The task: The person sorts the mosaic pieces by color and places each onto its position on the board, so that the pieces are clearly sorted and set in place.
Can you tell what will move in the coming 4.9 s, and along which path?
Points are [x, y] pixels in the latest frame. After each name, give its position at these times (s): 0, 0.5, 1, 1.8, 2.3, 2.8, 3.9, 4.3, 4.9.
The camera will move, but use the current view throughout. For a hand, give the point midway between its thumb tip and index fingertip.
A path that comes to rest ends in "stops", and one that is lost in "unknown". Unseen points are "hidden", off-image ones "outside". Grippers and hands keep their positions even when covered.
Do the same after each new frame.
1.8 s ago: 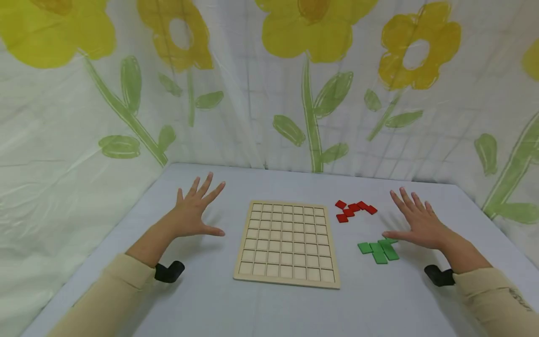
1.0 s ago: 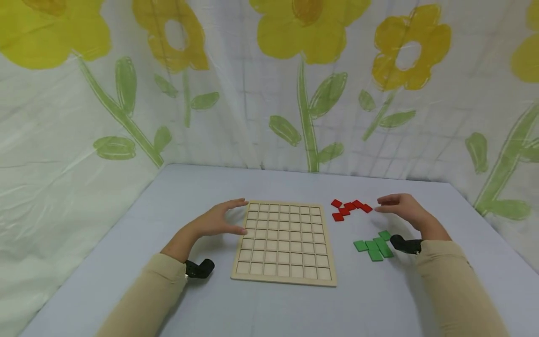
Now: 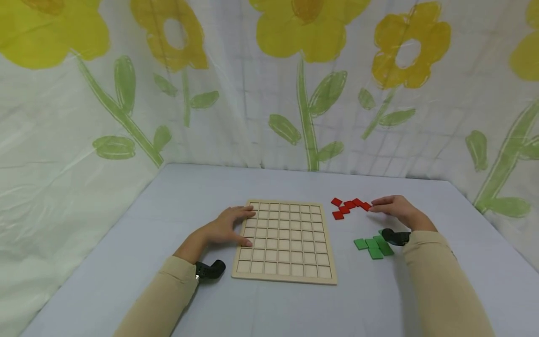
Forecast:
red square mosaic tile: [365, 206] [365, 206] [365, 206] [364, 206] [366, 206] [368, 206] [348, 202] [329, 203] [296, 207]
right hand: [367, 206] [365, 208] [364, 209] [364, 210] [367, 209] [368, 209] [347, 204] [329, 206] [295, 210]

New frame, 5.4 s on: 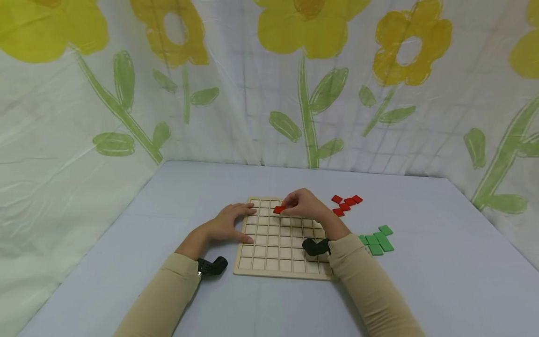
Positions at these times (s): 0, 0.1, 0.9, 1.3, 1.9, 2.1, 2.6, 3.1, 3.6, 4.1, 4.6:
red square mosaic tile: [279, 210] [276, 210] [257, 215] [254, 217] stops
right hand: [278, 211] [274, 212] [256, 217] [253, 219] [252, 219] [252, 219] [251, 219] [251, 218] [257, 214] [278, 204] [307, 189]

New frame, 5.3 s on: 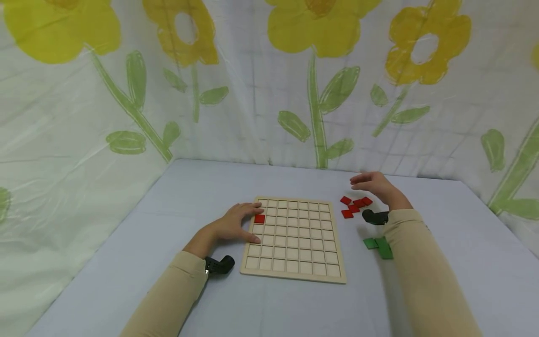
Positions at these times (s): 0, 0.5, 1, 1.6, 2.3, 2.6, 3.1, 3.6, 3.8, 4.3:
red square mosaic tile: [367, 201] [367, 201] [367, 201] [365, 201] [368, 203] [368, 202] [368, 194] [359, 193] [360, 193] [351, 197]
right hand: [349, 183] [359, 188] [363, 198] [363, 201] [368, 205] [367, 205] [367, 196] [359, 197] [359, 196] [350, 199]

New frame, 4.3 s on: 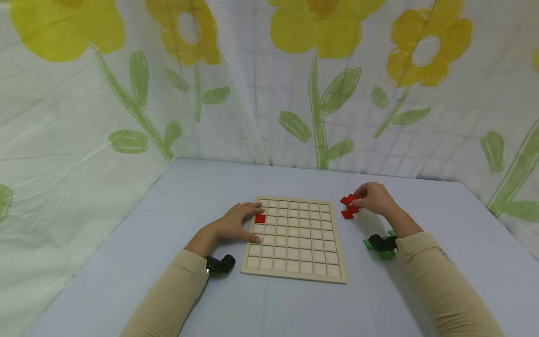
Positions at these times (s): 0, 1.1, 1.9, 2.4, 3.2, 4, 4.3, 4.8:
red square mosaic tile: [352, 198] [318, 201] [294, 199] [283, 203] [271, 212] [270, 218] stops
right hand: [351, 200] [317, 203] [292, 202] [281, 205] [269, 214] [268, 218] stops

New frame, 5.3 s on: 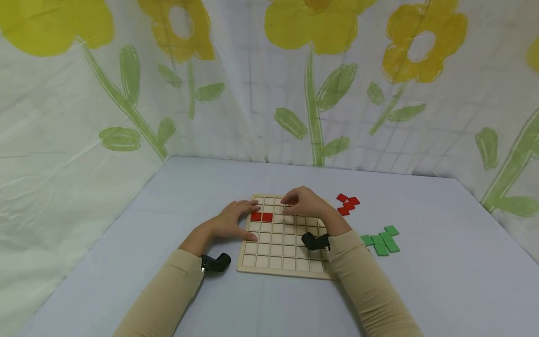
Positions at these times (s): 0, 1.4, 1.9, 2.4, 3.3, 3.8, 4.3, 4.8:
red square mosaic tile: [354, 201] [354, 201] [354, 201] [353, 200] [353, 201] [355, 199] [346, 199] [332, 202]
right hand: [278, 208] [343, 186] [350, 198] [350, 201] [352, 202] [353, 201] [344, 200] [330, 202]

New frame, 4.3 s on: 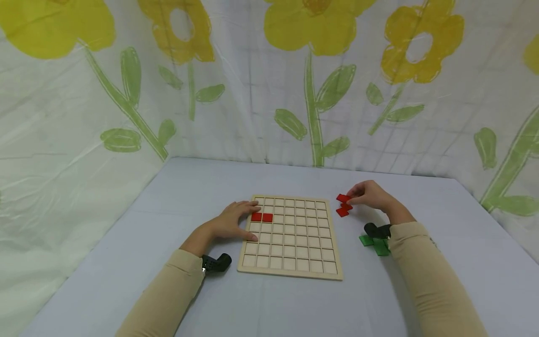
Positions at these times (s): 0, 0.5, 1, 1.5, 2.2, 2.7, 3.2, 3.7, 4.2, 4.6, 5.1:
red square mosaic tile: [346, 198] [332, 201] [314, 205] [302, 205] [287, 209] [279, 213] [279, 215] stops
right hand: [344, 200] [330, 202] [312, 206] [299, 206] [285, 212] [276, 215] stops

